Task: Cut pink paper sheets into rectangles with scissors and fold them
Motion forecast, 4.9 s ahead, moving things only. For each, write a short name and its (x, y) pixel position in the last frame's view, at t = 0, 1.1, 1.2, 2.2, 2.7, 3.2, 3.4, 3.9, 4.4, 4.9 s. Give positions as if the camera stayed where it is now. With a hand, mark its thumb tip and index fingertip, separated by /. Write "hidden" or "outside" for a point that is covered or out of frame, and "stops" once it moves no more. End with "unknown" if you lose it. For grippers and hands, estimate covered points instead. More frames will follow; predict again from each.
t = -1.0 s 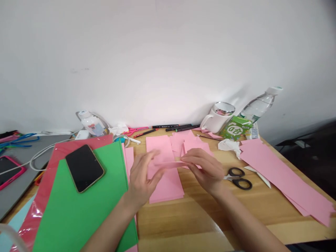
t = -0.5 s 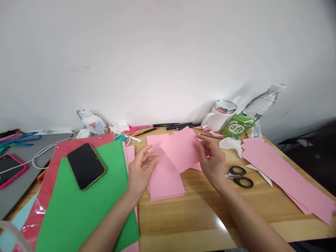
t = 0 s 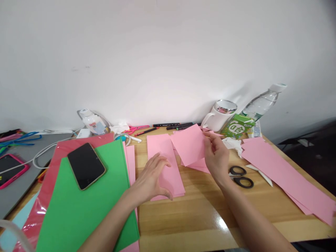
rectangular pink paper sheet: (165, 165) (165, 165) (165, 165) (165, 165) (164, 159) (161, 154) (163, 158) (165, 172) stops
left hand: (176, 202)/(172, 170) (172, 196)/(171, 180) (171, 192)/(170, 180) (167, 180)/(167, 186) (156, 155)/(154, 150) (143, 147)/(144, 160) (150, 149)/(160, 162) (157, 155)/(167, 158) (164, 164)/(162, 167) (164, 164)/(163, 167)
right hand: (207, 139)/(203, 134) (202, 140)/(199, 136) (203, 140)/(199, 136) (189, 150)/(182, 147) (172, 171)/(166, 171) (179, 160)/(175, 158) (179, 162)/(176, 162) (172, 167)/(173, 165) (174, 164)/(170, 158) (175, 162)/(171, 162)

